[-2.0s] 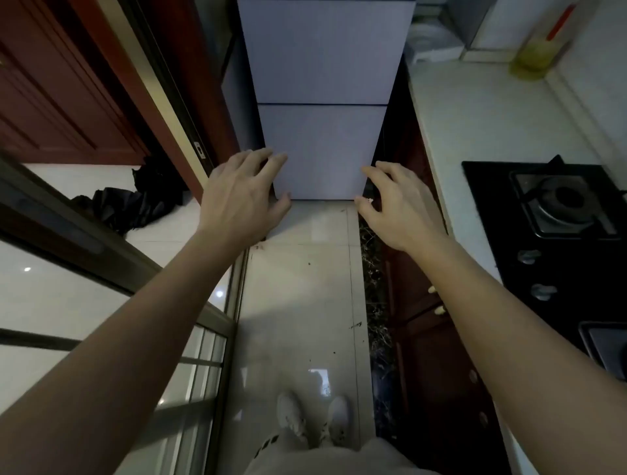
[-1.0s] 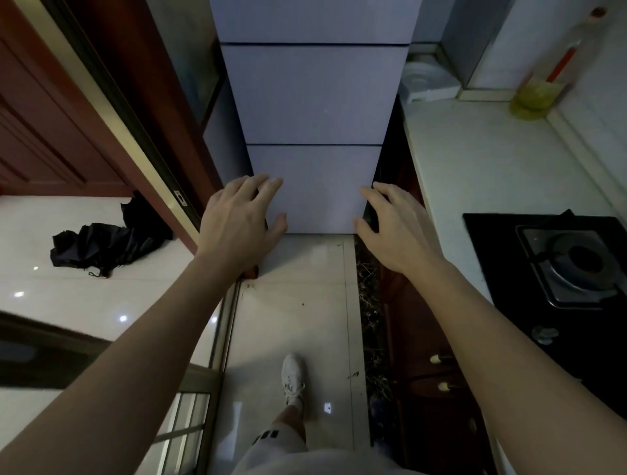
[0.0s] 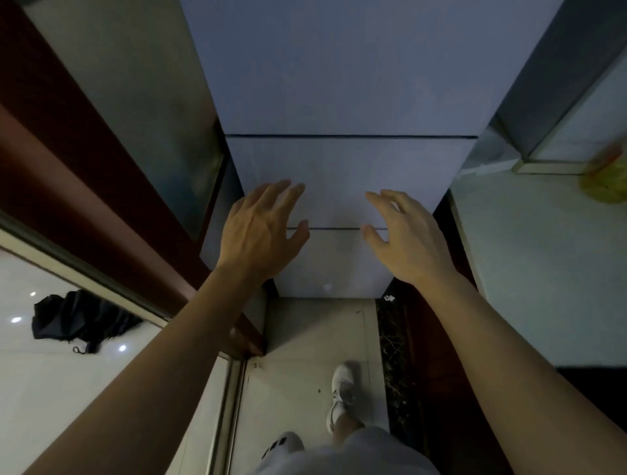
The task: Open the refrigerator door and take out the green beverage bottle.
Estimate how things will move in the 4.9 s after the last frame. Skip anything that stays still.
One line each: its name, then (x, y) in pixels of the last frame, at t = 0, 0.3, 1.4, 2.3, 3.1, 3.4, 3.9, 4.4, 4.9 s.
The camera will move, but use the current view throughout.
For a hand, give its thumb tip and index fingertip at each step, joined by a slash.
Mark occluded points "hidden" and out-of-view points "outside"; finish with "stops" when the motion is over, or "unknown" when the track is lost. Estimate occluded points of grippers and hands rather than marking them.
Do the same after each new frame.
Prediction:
upper refrigerator door: (361, 67) (361, 67) (361, 67) outside outside outside outside stops
left hand: (306, 221)/(297, 182) (321, 154)/(307, 126) outside outside (206, 126)/(200, 42) (257, 126)/(226, 34) (282, 36)/outside outside outside
right hand: (367, 225)/(373, 195) (359, 157)/(361, 129) outside outside (266, 67)/outside (350, 232)/(315, 116) (351, 113)/(355, 45) (340, 31)/outside outside

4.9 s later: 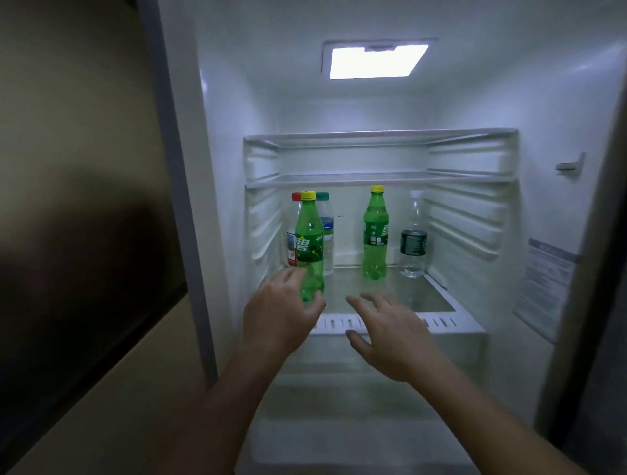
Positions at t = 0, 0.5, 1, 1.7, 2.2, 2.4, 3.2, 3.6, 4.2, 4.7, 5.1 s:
green soda bottle with yellow cap: (310, 249) (310, 249) (309, 247) (323, 249) (359, 263) (384, 271) outside outside hidden hidden hidden
left hand: (319, 293)/(306, 269) (315, 235)/(294, 226) (324, 231)/(299, 222) (340, 229)/(317, 224) (377, 245)/(350, 230) (406, 252)/(371, 233) outside unknown
right hand: (346, 329)/(347, 291) (330, 295)/(332, 272) (313, 293)/(319, 269) (323, 294)/(327, 284) (355, 320)/(358, 310) (377, 337)/(385, 321) outside outside unknown

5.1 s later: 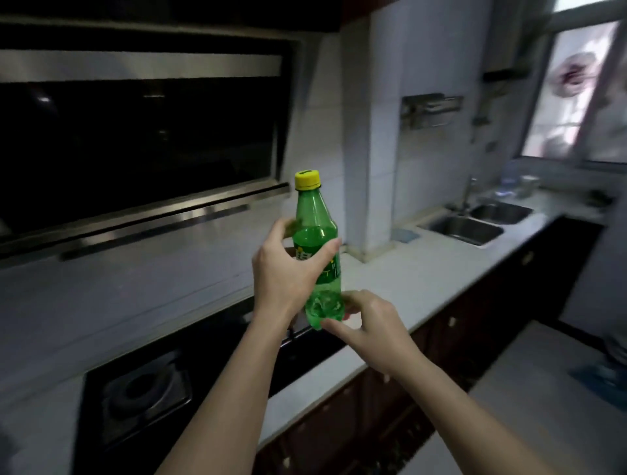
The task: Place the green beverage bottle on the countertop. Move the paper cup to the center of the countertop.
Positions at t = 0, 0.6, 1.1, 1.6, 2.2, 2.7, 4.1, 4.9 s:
green soda bottle with yellow cap: (317, 254) (522, 244) (511, 204) (475, 192) (445, 199) (418, 231) (416, 243) (416, 243)
left hand: (339, 241)/(310, 224) (552, 236)/(523, 215) (529, 198)/(513, 185) (487, 187)/(476, 177) (458, 192)/(443, 187) (431, 223)/(416, 217) (400, 229)/(391, 219) (401, 196)/(386, 193)
right hand: (322, 322)/(330, 304) (507, 300)/(513, 293) (497, 244)/(504, 245) (467, 224)/(475, 224) (448, 224)/(448, 223) (424, 250)/(422, 247) (419, 224)/(410, 219) (412, 193)/(404, 189)

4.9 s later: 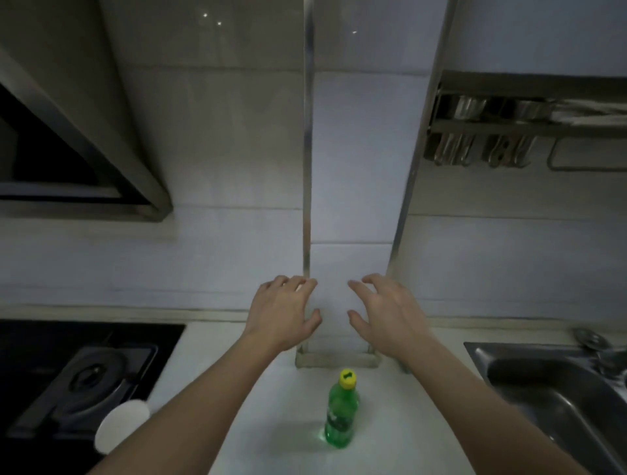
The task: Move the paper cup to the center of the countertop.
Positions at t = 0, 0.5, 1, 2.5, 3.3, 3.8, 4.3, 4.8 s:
left hand: (318, 313)/(310, 285) (229, 385)/(209, 348) outside unknown
right hand: (353, 316)/(357, 294) (265, 367)/(259, 327) outside unknown

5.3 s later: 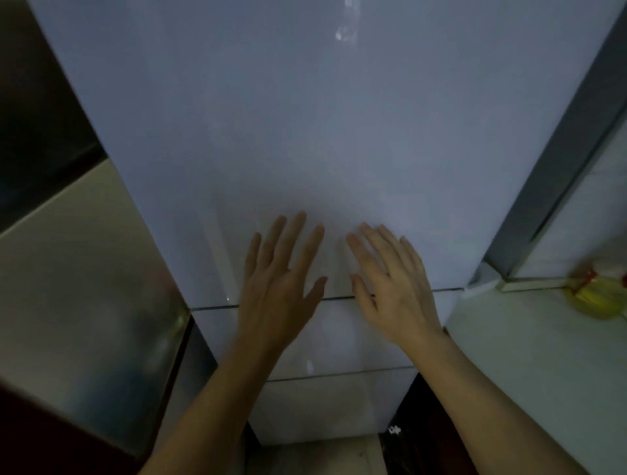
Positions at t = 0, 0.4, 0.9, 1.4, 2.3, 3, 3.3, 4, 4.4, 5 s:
left hand: (323, 276)/(313, 227) (408, 333)/(409, 292) (602, 387)/(607, 349) outside unknown
right hand: (359, 273)/(356, 234) (439, 350)/(444, 319) outside outside unknown

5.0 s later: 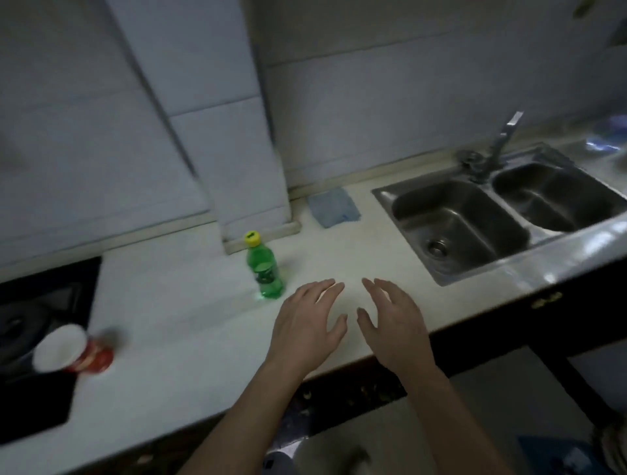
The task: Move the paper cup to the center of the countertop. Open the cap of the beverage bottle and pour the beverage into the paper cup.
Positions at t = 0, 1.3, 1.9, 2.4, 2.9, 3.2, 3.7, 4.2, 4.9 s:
red and white paper cup: (72, 352) (72, 352) (65, 358) (74, 335) (200, 306) (260, 316) (274, 325) stops
left hand: (342, 315)/(339, 285) (72, 383)/(30, 384) (78, 364)/(36, 363) (89, 349)/(49, 341) (215, 325)/(181, 302) (273, 337)/(244, 312) (287, 345)/(261, 319) (280, 354)/(251, 322) (271, 274)/(257, 252)
right hand: (362, 315)/(368, 285) (118, 361)/(113, 335) (98, 377)/(86, 349) (99, 354)/(104, 327) (217, 333)/(223, 307) (272, 344)/(278, 320) (293, 364)/(294, 338) (298, 348)/(296, 322) (231, 236)/(247, 227)

